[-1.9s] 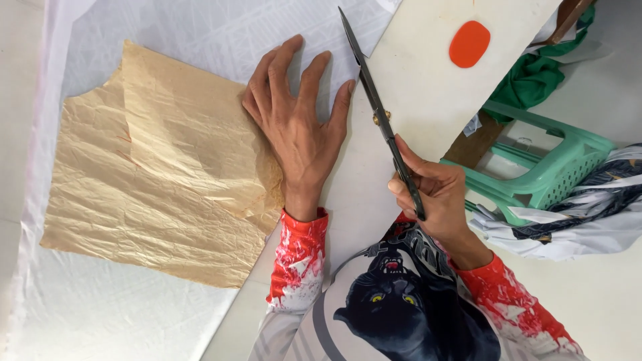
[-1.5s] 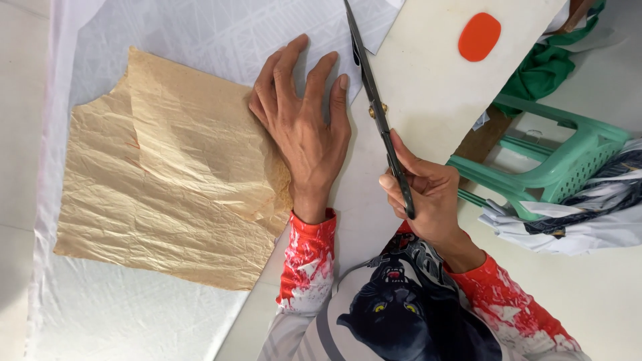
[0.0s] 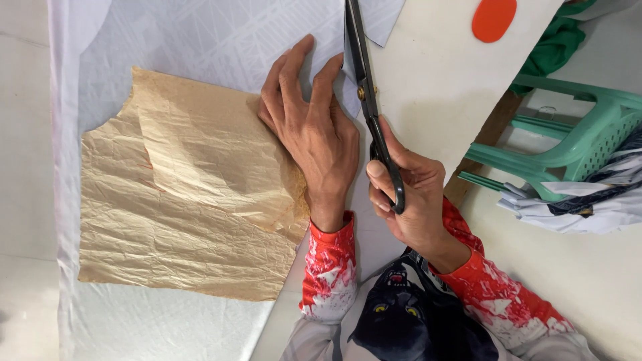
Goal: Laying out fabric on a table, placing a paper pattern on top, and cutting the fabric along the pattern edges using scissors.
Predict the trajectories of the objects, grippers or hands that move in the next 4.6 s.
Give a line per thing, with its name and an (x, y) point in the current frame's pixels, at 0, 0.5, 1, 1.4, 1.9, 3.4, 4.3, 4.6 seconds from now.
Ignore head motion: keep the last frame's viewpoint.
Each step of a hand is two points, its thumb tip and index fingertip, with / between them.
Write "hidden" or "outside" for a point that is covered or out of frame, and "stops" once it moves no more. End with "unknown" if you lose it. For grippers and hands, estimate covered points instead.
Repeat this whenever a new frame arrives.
black tailor's scissors: (367, 95) (362, 86) (359, 81) (357, 68) (358, 57) (375, 16) outside outside
left hand: (321, 95)/(342, 59) (320, 100)/(341, 60) (318, 99)/(341, 59) (316, 105)/(342, 60) (316, 106)/(345, 59) (323, 88)/(347, 67) outside (300, 223)/(300, 228)
right hand: (371, 168)/(382, 119) (367, 159)/(376, 112) (363, 154)/(372, 106) (367, 140)/(371, 93) (373, 125)/(367, 82) (394, 89)/(385, 52) outside outside

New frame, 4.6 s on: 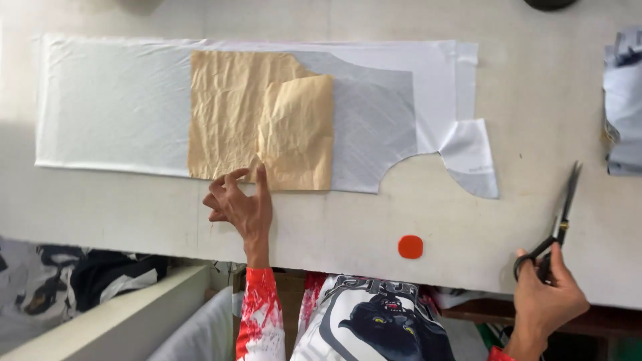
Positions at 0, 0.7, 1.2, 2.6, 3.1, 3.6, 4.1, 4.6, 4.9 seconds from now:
black tailor's scissors: (562, 223) (573, 194) (579, 189) stops
brown paper pattern: (259, 120) (255, 123) (257, 124) (293, 123) stops
left hand: (267, 167)/(256, 174) (281, 163)/(279, 171) (275, 162)/(259, 165) (381, 137)/(388, 121) (398, 139)/(399, 117) (406, 146)/(401, 117) (410, 148)/(402, 115) (408, 149)/(403, 112) (411, 146)/(403, 109)
right hand: (523, 252)/(555, 248) (543, 231)/(562, 220) (559, 208)/(574, 198) (446, 171)/(449, 158) (405, 154)/(413, 154) (409, 154)/(423, 146) (416, 158)/(416, 153) (493, 180)/(500, 173) (544, 225)/(561, 210)

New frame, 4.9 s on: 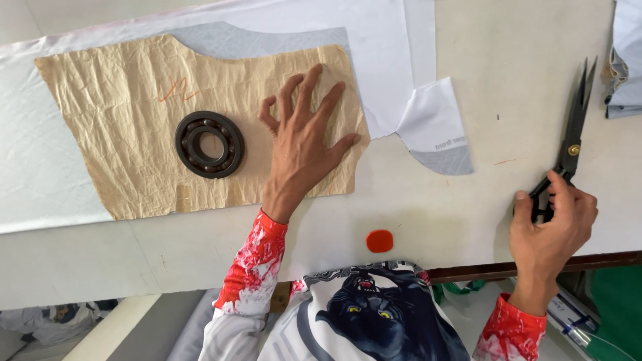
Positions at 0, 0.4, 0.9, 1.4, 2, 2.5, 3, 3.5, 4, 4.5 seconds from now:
black tailor's scissors: (571, 151) (572, 150) (418, 234) (400, 203) (397, 195) (400, 193) (397, 183) (393, 175) (391, 163) (387, 155)
left hand: (360, 135)/(341, 89) (362, 134)/(342, 89) (362, 133)/(340, 89) (360, 134)/(339, 88) (362, 135)/(340, 87) (362, 133)/(341, 85) (362, 132)/(342, 84) (360, 133)/(343, 85) (363, 130)/(343, 85) (364, 132)/(344, 75)
right hand: (528, 192)/(549, 173) (537, 206)/(577, 172) (445, 293)/(427, 256) (408, 258)/(412, 217) (393, 247)/(408, 208) (397, 248)/(410, 208) (393, 239)/(408, 197) (387, 231)/(403, 190) (382, 220)/(400, 179) (378, 212)/(395, 171)

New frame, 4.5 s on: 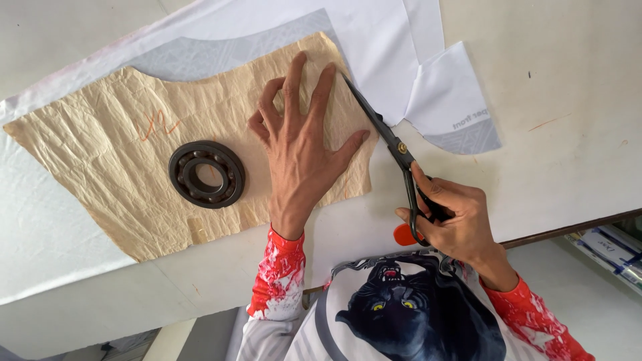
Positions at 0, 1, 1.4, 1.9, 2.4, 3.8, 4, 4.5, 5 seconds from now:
black tailor's scissors: (400, 149) (387, 131) (387, 129) (385, 123) (381, 114) (480, 32) outside outside outside
left hand: (370, 131)/(333, 71) (369, 133)/(330, 60) (367, 137)/(326, 57) (368, 136)/(325, 57) (366, 136)/(325, 57) (362, 133)/(319, 54) (358, 135)/(316, 51) (354, 135)/(316, 56) (345, 133)/(316, 64)
right hand: (400, 211)/(413, 165) (385, 196)/(398, 148) (386, 194)/(398, 145) (386, 188)/(396, 139) (380, 180)/(392, 131) (570, 67)/(523, 22) (566, 12)/outside outside outside

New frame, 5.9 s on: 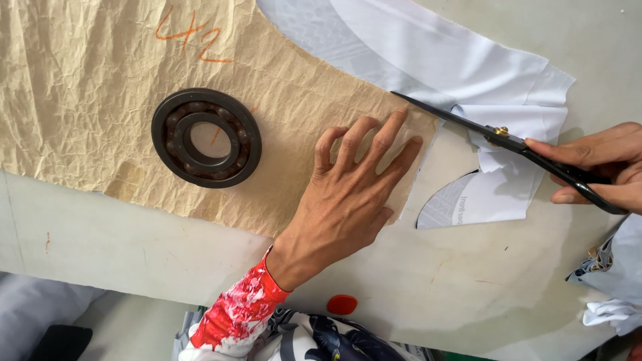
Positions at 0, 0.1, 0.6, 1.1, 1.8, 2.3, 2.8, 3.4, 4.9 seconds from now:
black tailor's scissors: (500, 137) (501, 138) (488, 129) (473, 126) (453, 123) (439, 123) (428, 120) (408, 123) (367, 118)
left hand: (380, 208)/(412, 145) (381, 207)/(411, 145) (380, 202)/(406, 147) (379, 201)/(404, 146) (318, 113)/(308, 97) (314, 117)/(285, 109) (297, 111)/(279, 114) (238, 42)/(238, 27) (236, 33)/(228, 8)
right hand: (555, 202)/(531, 143) (557, 203)/(533, 142) (537, 195)/(520, 135) (525, 193)/(506, 129) (501, 195)/(487, 131) (482, 194)/(473, 128) (463, 195)/(459, 133) (433, 202)/(433, 135) (377, 185)/(379, 133)

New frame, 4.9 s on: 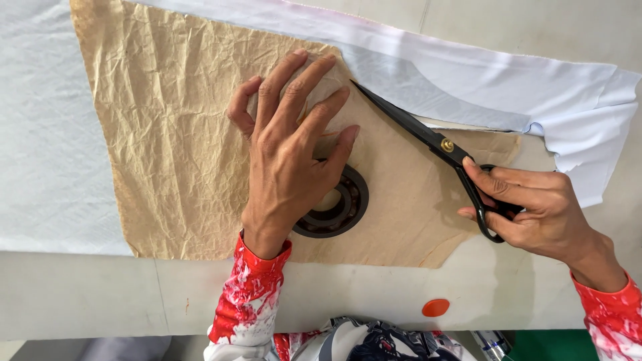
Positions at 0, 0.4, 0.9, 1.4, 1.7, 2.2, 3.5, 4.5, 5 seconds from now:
black tailor's scissors: (446, 147) (434, 152) (420, 151) (408, 155) (403, 154) (393, 150) (566, 295) (495, 180) (464, 88)
left hand: (350, 116)/(347, 100) (351, 115)/(343, 96) (350, 113)/(342, 95) (351, 113)/(342, 94) (351, 112)/(344, 95) (351, 111)/(344, 94) (407, 116)/(396, 82) outside/(17, 345) (87, 284)/outside
right hand: (465, 204)/(466, 161) (440, 216)/(453, 165) (422, 218)/(438, 167) (402, 225)/(423, 173) (397, 222)/(416, 173) (384, 220)/(405, 169) (520, 347)/(553, 308) (528, 244)/(521, 193) (545, 152)/(499, 101)

